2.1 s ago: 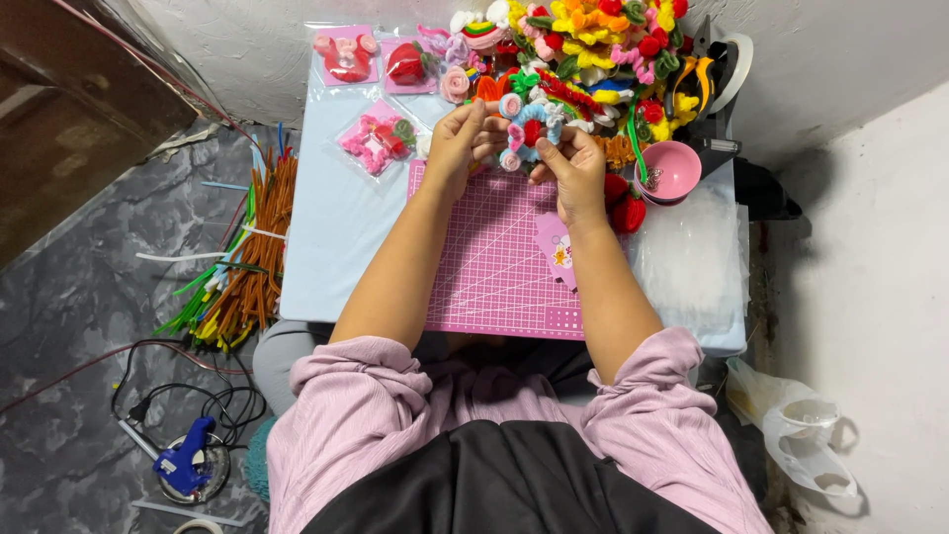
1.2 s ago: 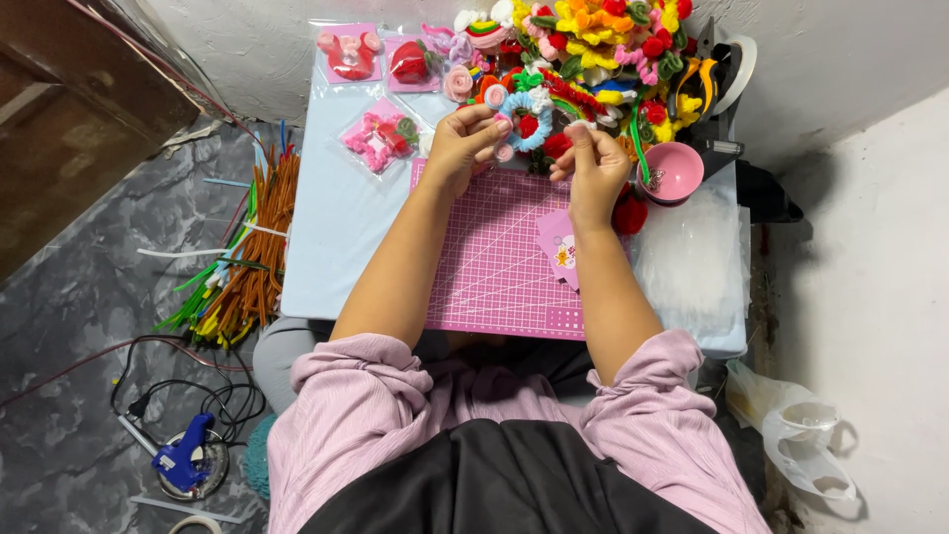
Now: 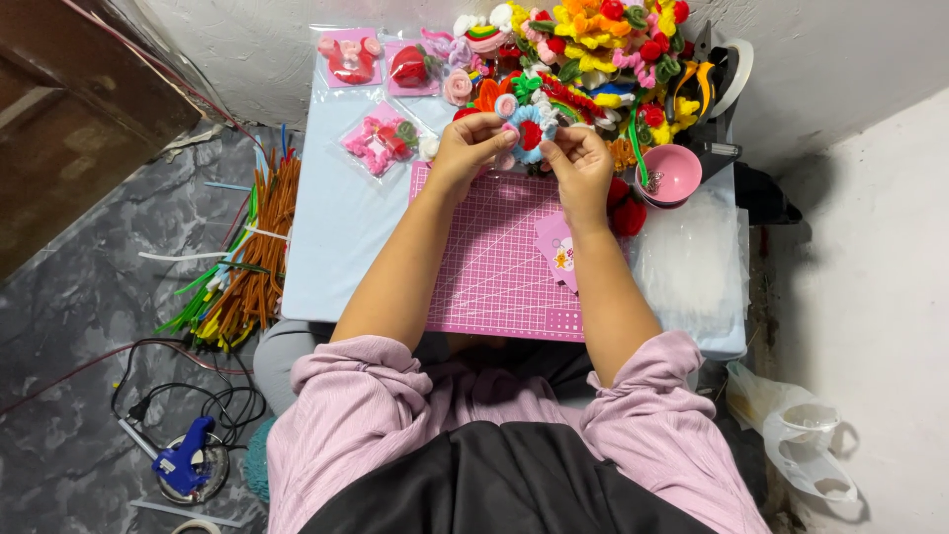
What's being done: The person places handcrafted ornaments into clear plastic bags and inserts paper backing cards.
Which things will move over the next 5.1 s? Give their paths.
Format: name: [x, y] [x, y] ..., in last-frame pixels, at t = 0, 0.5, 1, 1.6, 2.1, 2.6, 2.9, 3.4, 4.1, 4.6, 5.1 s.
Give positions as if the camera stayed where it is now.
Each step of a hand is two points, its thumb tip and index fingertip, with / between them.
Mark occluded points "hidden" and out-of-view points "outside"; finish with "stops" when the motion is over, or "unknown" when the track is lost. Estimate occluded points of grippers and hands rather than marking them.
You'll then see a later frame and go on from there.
light blue pipe-cleaner ring ornament with pink ears: [528, 133] [524, 148] [547, 133] [536, 137] [536, 137] [543, 152] [532, 132] [527, 138] [533, 133] [522, 113] [532, 123]
left hand: [518, 132]/[511, 118] [518, 137]/[516, 126] [514, 123]/[510, 106] [518, 136]/[513, 124] [516, 134]/[512, 122] [525, 146]/[520, 136] [513, 129]/[509, 120] [510, 117]/[504, 107] [527, 146]/[517, 133] [513, 130]/[503, 127] [522, 140]/[514, 132]
right hand: [541, 138]/[554, 129] [567, 130]/[556, 117] [568, 126]/[562, 139] [563, 131]/[556, 146] [587, 125]/[585, 114] [588, 124]/[573, 134] [595, 124]/[585, 130] [533, 144]/[537, 147] [533, 144]/[544, 137] [539, 144]/[550, 139] [521, 149]/[531, 146]

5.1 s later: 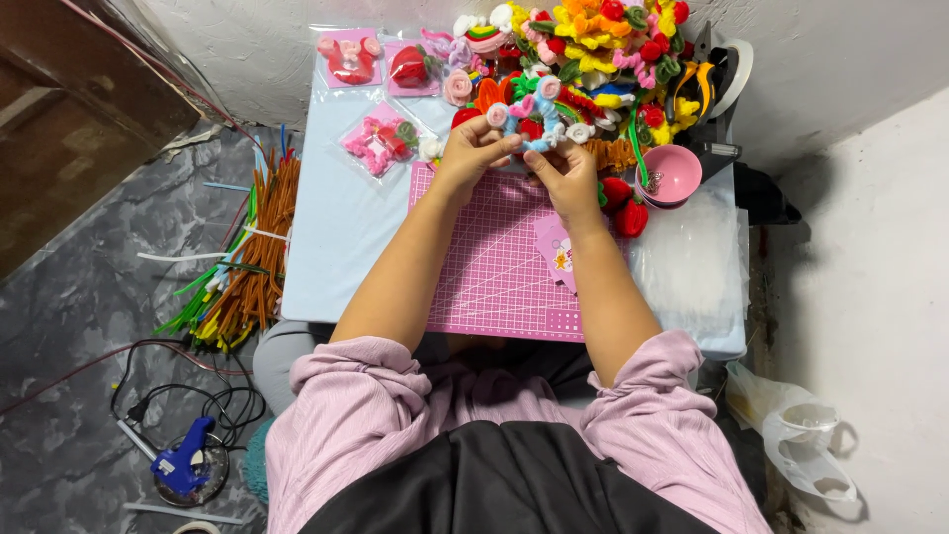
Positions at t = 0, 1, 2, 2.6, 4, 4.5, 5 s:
light blue pipe-cleaner ring ornament with pink ears: [529, 123] [530, 131] [534, 147] [527, 153] [535, 159] [547, 153] [535, 130]
left hand: [520, 140]/[511, 132] [515, 129]/[510, 124] [532, 139]/[525, 126] [526, 136]/[523, 127] [501, 116]/[495, 125] [532, 157]/[529, 145] [518, 134]/[512, 123]
right hand: [519, 149]/[528, 146] [561, 131]/[556, 134] [551, 133]/[553, 135] [560, 129]/[553, 139] [540, 137]/[542, 138] [562, 126]/[558, 130] [580, 121]/[564, 132]

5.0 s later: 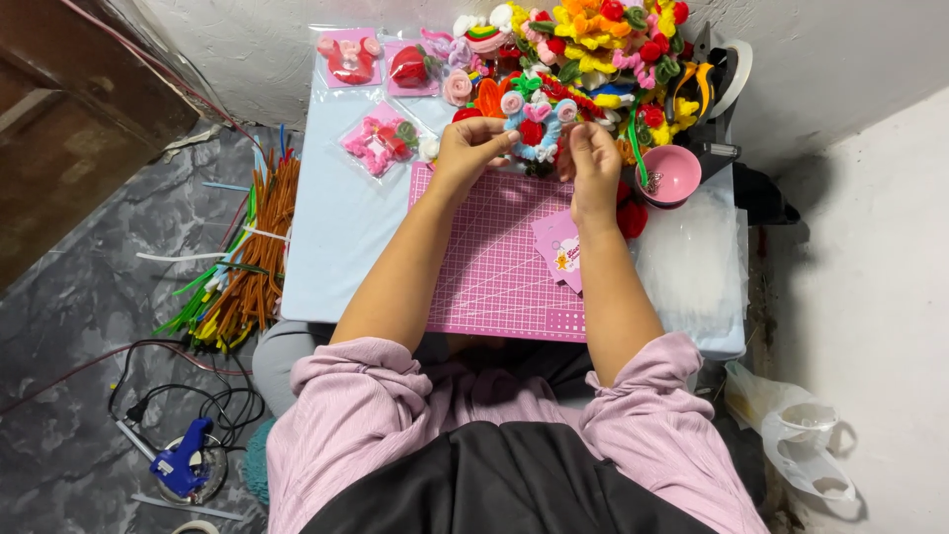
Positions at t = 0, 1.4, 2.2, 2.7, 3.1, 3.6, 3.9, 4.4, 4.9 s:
light blue pipe-cleaner ring ornament with pink ears: [535, 131] [536, 138] [532, 121] [542, 143] [529, 119] [528, 116] [518, 108] [506, 99] [505, 101]
left hand: [519, 134]/[513, 123] [528, 146]/[521, 137] [519, 131]/[513, 127] [538, 155]/[529, 144] [518, 129]/[515, 129] [514, 123]/[511, 119] [504, 115]/[500, 111] [490, 114]/[491, 110] [490, 111]/[487, 107]
right hand: [581, 121]/[565, 132] [549, 137]/[553, 131] [518, 158]/[527, 158] [529, 144]/[536, 152] [565, 143]/[561, 151] [569, 139]/[565, 128] [559, 137]/[562, 124] [695, 114]/[694, 109] [703, 253]/[750, 236]

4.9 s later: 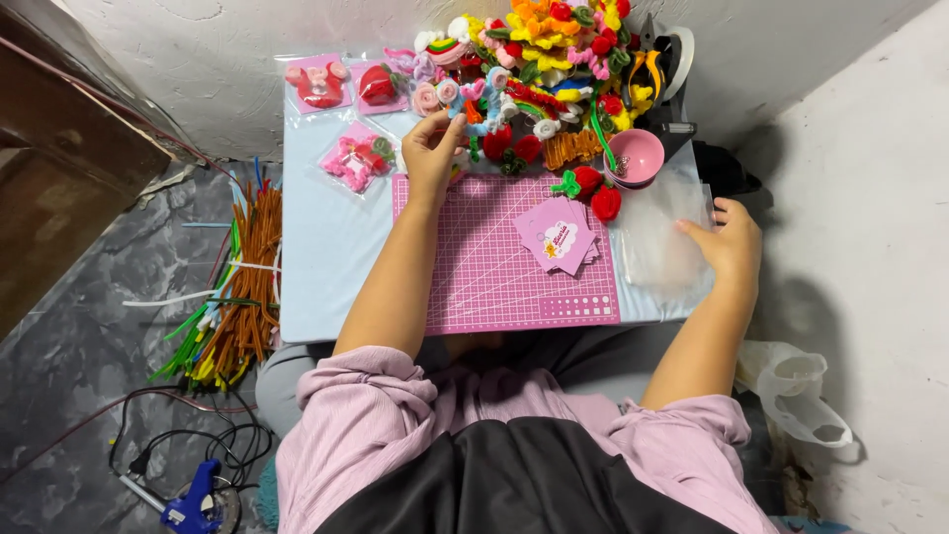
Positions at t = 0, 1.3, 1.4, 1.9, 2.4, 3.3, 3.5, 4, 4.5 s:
light blue pipe-cleaner ring ornament with pink ears: [476, 104] [490, 129] [491, 126] [491, 140] [502, 143] [503, 148] [528, 119] [557, 102] [557, 103]
clear plastic bag: [663, 237] [541, 73] [511, 90] [496, 125] [495, 161] [476, 182] [480, 178] [490, 168] [497, 157]
left hand: [463, 115]/[459, 111] [470, 127]/[474, 124] [471, 126]/[476, 124] [463, 130]/[468, 129] [499, 146]/[492, 134] [490, 152]/[489, 128] [483, 150]/[479, 130] [488, 157]/[477, 136] [489, 158]/[477, 127]
right hand: [679, 225]/[720, 204] [564, 102]/[552, 73] [547, 107]/[525, 88] [563, 123]/[523, 104] [500, 162]/[510, 137] [509, 153]/[520, 143] [536, 122]/[540, 118] [563, 112]/[565, 105] [564, 112]/[566, 107]

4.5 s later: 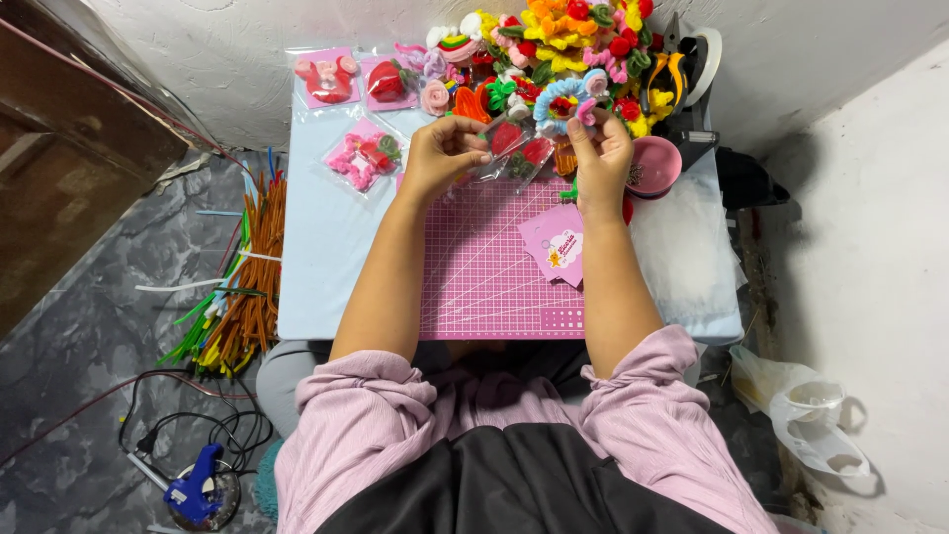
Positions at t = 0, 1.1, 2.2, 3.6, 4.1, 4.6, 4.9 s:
light blue pipe-cleaner ring ornament with pink ears: [568, 105] [517, 149] [528, 123] [504, 128] [502, 123] [491, 143] [492, 140]
clear plastic bag: [504, 159] [496, 166] [494, 134] [501, 131] [502, 126] [502, 141] [502, 140]
left hand: [495, 160]/[485, 127] [501, 159]/[494, 139] [486, 142]/[479, 112] [500, 152]/[486, 113] [499, 153]/[476, 107] [486, 152]/[479, 124] [501, 158]/[492, 125]
right hand: [575, 115]/[578, 110] [527, 149]/[541, 142] [538, 130]/[556, 114] [515, 154]/[518, 121] [513, 159]/[515, 129] [516, 166]/[510, 152] [513, 168]/[508, 149]

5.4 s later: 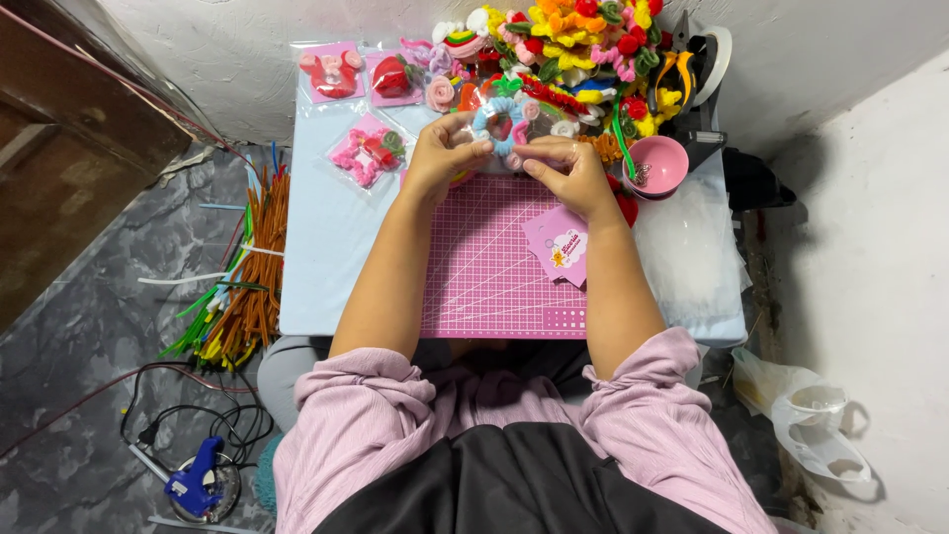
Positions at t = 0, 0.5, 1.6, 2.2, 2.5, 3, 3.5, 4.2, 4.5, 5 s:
light blue pipe-cleaner ring ornament with pink ears: [503, 129] [503, 136] [490, 128] [472, 114] [474, 113] [472, 116] [477, 124] [482, 128] [478, 126] [471, 116]
clear plastic bag: [512, 129] [515, 135] [514, 130] [499, 107] [503, 106] [499, 108] [503, 118] [509, 124] [506, 120] [499, 109]
pink paper backing card with logo: [565, 246] [565, 246] [565, 246] [569, 248] [572, 244] [623, 126] [573, 104] [562, 121] [563, 119] [599, 107]
left hand: [502, 145]/[487, 112] [507, 159]/[496, 122] [490, 123]/[486, 119] [466, 117]/[468, 102] [468, 120]/[468, 102] [466, 122]/[467, 100] [469, 127]/[472, 109] [475, 131]/[478, 115] [470, 126]/[473, 111] [463, 118]/[464, 101]
right hand: [521, 165]/[517, 148] [518, 160]/[516, 138] [562, 122]/[571, 115] [570, 266]/[597, 219] [571, 274]/[607, 239] [659, 132]/[654, 119] [607, 100]/[614, 82] [587, 110]/[594, 105] [584, 112]/[597, 97] [616, 115]/[638, 72]

